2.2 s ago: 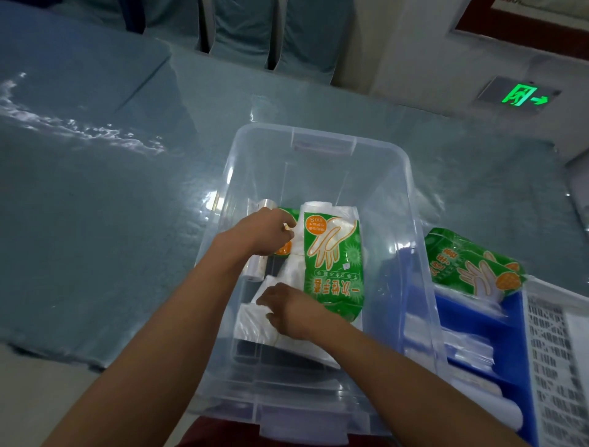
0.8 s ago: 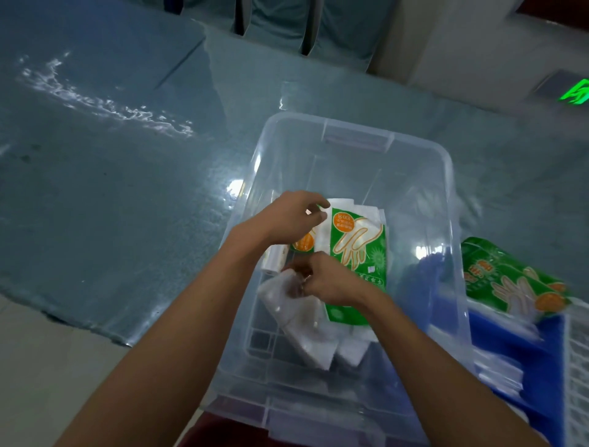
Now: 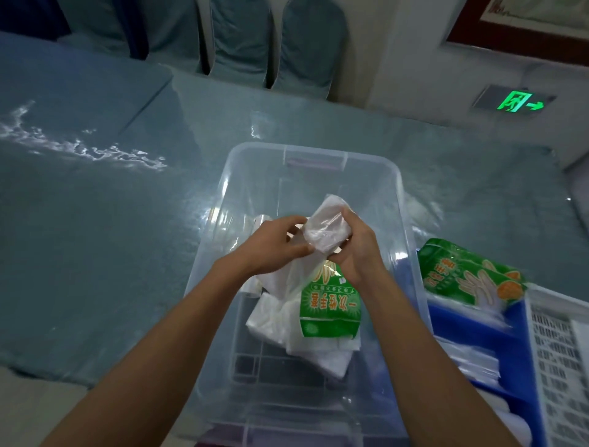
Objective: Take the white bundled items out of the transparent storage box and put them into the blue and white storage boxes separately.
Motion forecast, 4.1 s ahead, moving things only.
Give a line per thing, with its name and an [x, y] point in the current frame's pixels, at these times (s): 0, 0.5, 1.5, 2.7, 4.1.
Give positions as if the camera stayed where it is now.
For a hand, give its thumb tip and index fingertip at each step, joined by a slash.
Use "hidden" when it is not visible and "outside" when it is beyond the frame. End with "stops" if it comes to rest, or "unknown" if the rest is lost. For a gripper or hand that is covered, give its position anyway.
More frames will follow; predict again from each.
small white plastic bag bundle: [304, 249] [312, 248] [281, 234] [297, 209] [395, 215]
small white plastic bag bundle: [290, 334] [290, 334] [287, 335] [310, 245] [386, 231]
left hand: [313, 248]/[311, 223] [302, 257]/[311, 232] [278, 232]/[282, 216] [283, 218]/[289, 207] [373, 219]/[370, 215]
right hand: [339, 210]/[331, 214] [353, 206]/[342, 213] [269, 306]/[271, 289] [337, 223]/[342, 220] [409, 214]/[406, 213]

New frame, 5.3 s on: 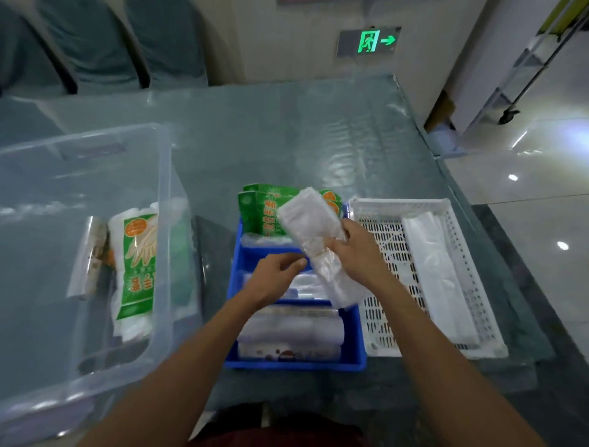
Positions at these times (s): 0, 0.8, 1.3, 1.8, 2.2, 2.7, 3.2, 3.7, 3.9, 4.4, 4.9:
small white plastic bag bundle: [322, 246] [279, 233] [289, 267] [292, 264] [291, 268] [296, 264] stops
small white plastic bag bundle: [325, 252] [280, 238] [287, 272] [291, 270] [290, 275] [297, 272] stops
long white bag bundle with rubber band: [120, 272] [120, 272] [120, 272] [120, 272] [120, 272] [120, 272] [120, 272] [120, 272] [120, 272] [128, 272] [133, 266]
green disposable glove packet: [143, 263] [143, 263] [143, 263] [143, 263] [143, 263] [143, 263] [143, 263] [143, 263] [135, 262] [148, 256] [141, 248]
left hand: [306, 261]/[307, 260] [290, 290]/[291, 284] [295, 294]/[295, 284] [276, 290]/[280, 288] [280, 291]/[282, 281] [290, 242]/[289, 235] [159, 168]/[164, 161] [83, 242]/[88, 236] [95, 269]/[103, 267] [115, 274]/[120, 265] [122, 263]/[121, 269]
right hand: [325, 239]/[327, 230] [290, 229]/[284, 218] [291, 270]/[282, 260] [298, 273]/[286, 253] [298, 274]/[286, 251] [313, 222]/[309, 216] [223, 173]/[218, 163] [94, 222]/[101, 212] [119, 236]/[124, 226] [130, 274]/[143, 234] [148, 249]/[150, 238]

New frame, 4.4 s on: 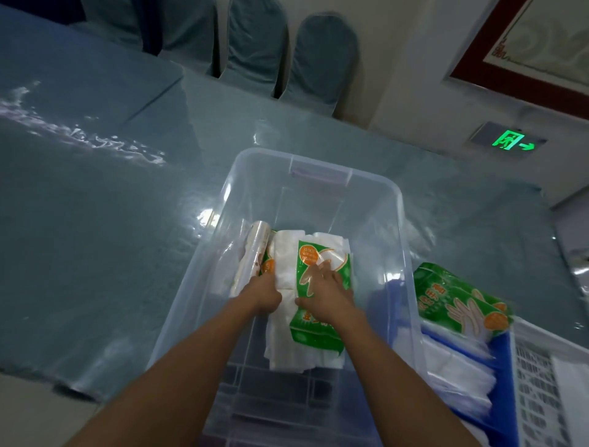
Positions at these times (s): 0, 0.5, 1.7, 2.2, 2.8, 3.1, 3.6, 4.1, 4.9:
long white bag bundle with rubber band: [285, 295] [295, 293] [280, 241] [284, 244] [287, 249] [289, 248] [294, 234] [364, 217] outside
long white bag bundle with rubber band: [337, 247] [337, 247] [337, 247] [328, 297] [309, 308] [310, 302] [340, 261] [402, 249] outside
green disposable glove packet: [322, 295] [332, 291] [265, 345] [258, 339] stops
left hand: [278, 294]/[276, 282] [292, 288]/[279, 288] [279, 236]/[274, 222] [284, 240]/[279, 225] [286, 246]/[285, 238] [289, 244]/[288, 236] [296, 231]/[297, 225] [364, 212]/[368, 204] outside
right hand: [296, 302]/[312, 264] [325, 287]/[322, 274] [277, 319]/[280, 300] [318, 301]/[335, 286] [310, 305]/[325, 297] [312, 295]/[318, 291] [348, 259]/[360, 247] [420, 247]/[435, 229] outside

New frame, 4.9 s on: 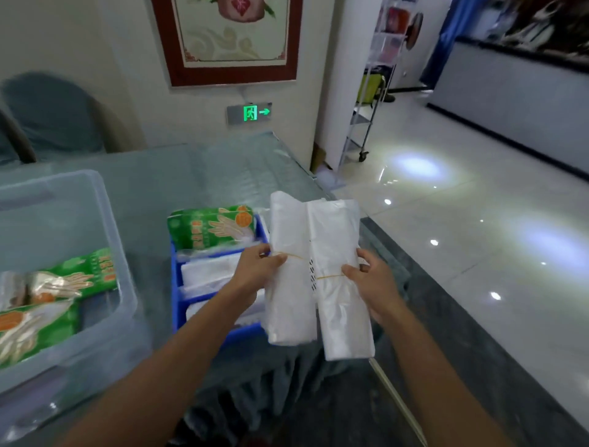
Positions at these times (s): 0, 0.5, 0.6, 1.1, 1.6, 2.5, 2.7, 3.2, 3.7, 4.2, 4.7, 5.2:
long white bag bundle with rubber band: [290, 263] [306, 252] [302, 246] [298, 246] [294, 252] [288, 252] stops
long white bag bundle with rubber band: [339, 277] [350, 264] [346, 254] [329, 239] [332, 238] [315, 244] [315, 246] [315, 250] [303, 247] [302, 247] [302, 243] [319, 249]
flat folded stack of white bags: [322, 237] [322, 237] [322, 237] [322, 237] [322, 237] [322, 237] [322, 237] [332, 243] [330, 245] [324, 245] [330, 244] [344, 234]
left hand: [284, 258]/[285, 254] [299, 247]/[298, 248] [297, 241]/[294, 243] [295, 244]/[285, 239] [310, 258]/[306, 253] [301, 252]/[298, 236] [309, 248]/[310, 234] [321, 249]/[322, 249] [314, 244]/[308, 246] [314, 243]/[307, 246] [311, 240]/[304, 239] [328, 248]/[325, 244]
right hand: [343, 267]/[350, 250] [353, 255]/[356, 245] [347, 246]/[351, 238] [331, 232]/[335, 225] [332, 232]/[333, 225] [316, 239]/[318, 234] [322, 241]/[322, 237] [336, 250]/[339, 240] [325, 249]/[333, 245] [322, 244]/[325, 245] [336, 241]/[335, 244] [352, 231]/[350, 233]

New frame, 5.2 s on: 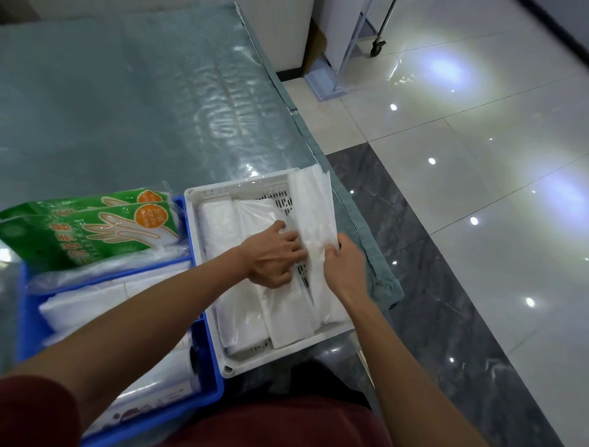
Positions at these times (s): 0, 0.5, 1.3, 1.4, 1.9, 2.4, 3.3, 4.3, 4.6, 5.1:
flat folded stack of white bags: [319, 244] [323, 243] [320, 245] [318, 246] [296, 244] [299, 247] [303, 249] [300, 242] stops
left hand: [290, 271]/[288, 260] [275, 239]/[288, 233] [279, 237]/[263, 238] [277, 239]/[266, 239] [262, 259]/[256, 249] [256, 260]/[260, 248] [262, 293]/[265, 272] [263, 313]/[254, 307] [267, 313]/[258, 302] [147, 337]/[133, 307]
right hand: [332, 245]/[328, 247] [338, 247]/[334, 251] [335, 247]/[328, 246] [334, 247]/[327, 248] [314, 242]/[310, 240] [304, 258]/[314, 227] [294, 275]/[298, 254] [289, 296]/[291, 282] [290, 286]/[289, 278] [200, 278]/[194, 263]

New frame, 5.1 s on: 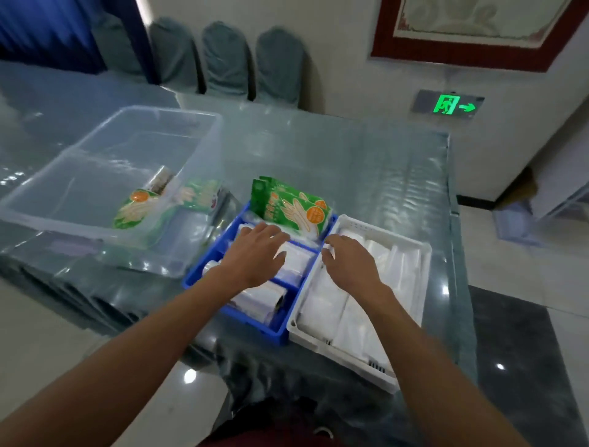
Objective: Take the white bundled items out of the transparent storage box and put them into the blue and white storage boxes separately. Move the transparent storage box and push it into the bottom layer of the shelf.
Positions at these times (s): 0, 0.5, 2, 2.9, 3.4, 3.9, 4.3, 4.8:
green disposable glove packet: [136, 210] [136, 210] [77, 179] outside outside outside outside outside
transparent storage box: [129, 189] [129, 189] [84, 145] outside outside outside outside outside
left hand: [284, 251]/[287, 236] [120, 172]/[122, 159] [24, 80]/[15, 97] outside outside outside outside outside
right hand: [325, 246]/[326, 239] [196, 182]/[202, 175] [187, 131]/[182, 145] unknown

